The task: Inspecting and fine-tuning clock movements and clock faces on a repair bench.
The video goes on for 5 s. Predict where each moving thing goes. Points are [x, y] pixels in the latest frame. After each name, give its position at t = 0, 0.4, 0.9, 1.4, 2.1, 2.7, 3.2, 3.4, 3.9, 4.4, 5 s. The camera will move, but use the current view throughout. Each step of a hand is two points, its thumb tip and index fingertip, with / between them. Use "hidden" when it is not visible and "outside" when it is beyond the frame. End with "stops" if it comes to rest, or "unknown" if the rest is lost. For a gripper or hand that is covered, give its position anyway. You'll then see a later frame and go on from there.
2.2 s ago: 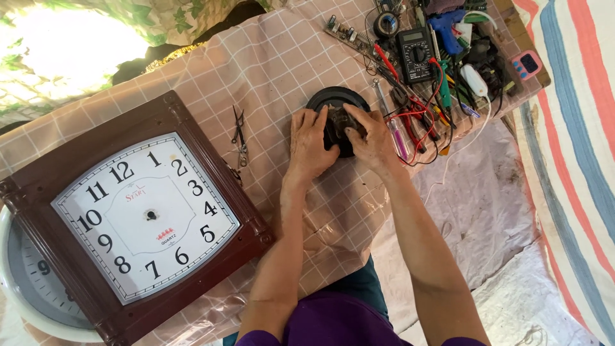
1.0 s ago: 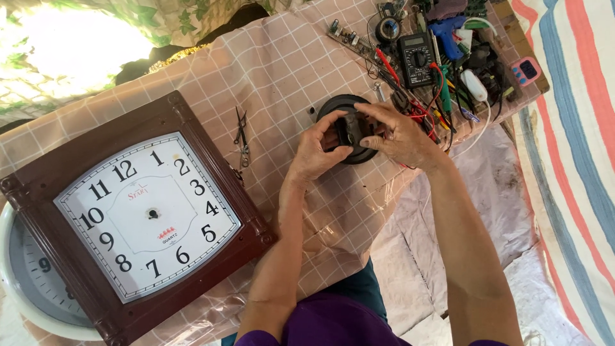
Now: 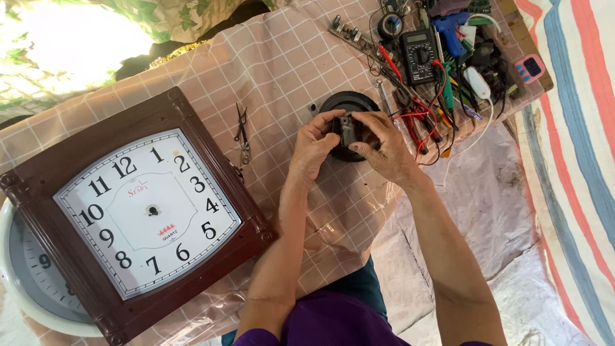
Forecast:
small black clock movement: [347, 130] [348, 129] [352, 129] [356, 128] [358, 128] [359, 131] [360, 133] stops
left hand: [333, 139]/[341, 114] [336, 139]/[340, 115] [354, 146]/[346, 108] [358, 147]/[350, 110] [361, 144]/[352, 107] [362, 147]/[352, 109] stops
right hand: [351, 145]/[355, 114] [352, 144]/[358, 114] [359, 141]/[362, 114] [362, 142]/[363, 115] [366, 138]/[367, 113] [369, 141]/[369, 116] [367, 147]/[371, 117] [366, 149]/[371, 120] [364, 147]/[376, 117] [366, 147]/[376, 127] [359, 150]/[379, 123]

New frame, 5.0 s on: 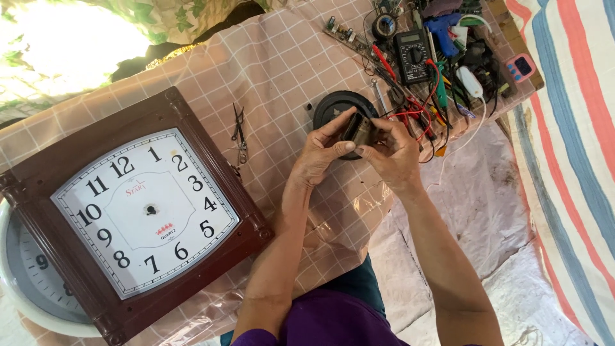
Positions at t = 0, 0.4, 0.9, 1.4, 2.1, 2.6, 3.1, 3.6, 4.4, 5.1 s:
left hand: [357, 143]/[352, 109] [352, 134]/[346, 107] [345, 130]/[337, 107] [346, 132]/[340, 109] [356, 141]/[350, 104] [359, 142]/[352, 103] [363, 137]/[357, 107] [354, 129]/[350, 137] [355, 133]/[351, 143] [359, 139]/[362, 131]
right hand: [355, 148]/[374, 121] [350, 142]/[371, 118] [355, 138]/[367, 120] [355, 134]/[355, 133] [372, 126]/[370, 134] [376, 126]/[371, 136] [378, 129]/[375, 136] [362, 136]/[364, 144] [373, 132]/[371, 130] [382, 132]/[380, 133]

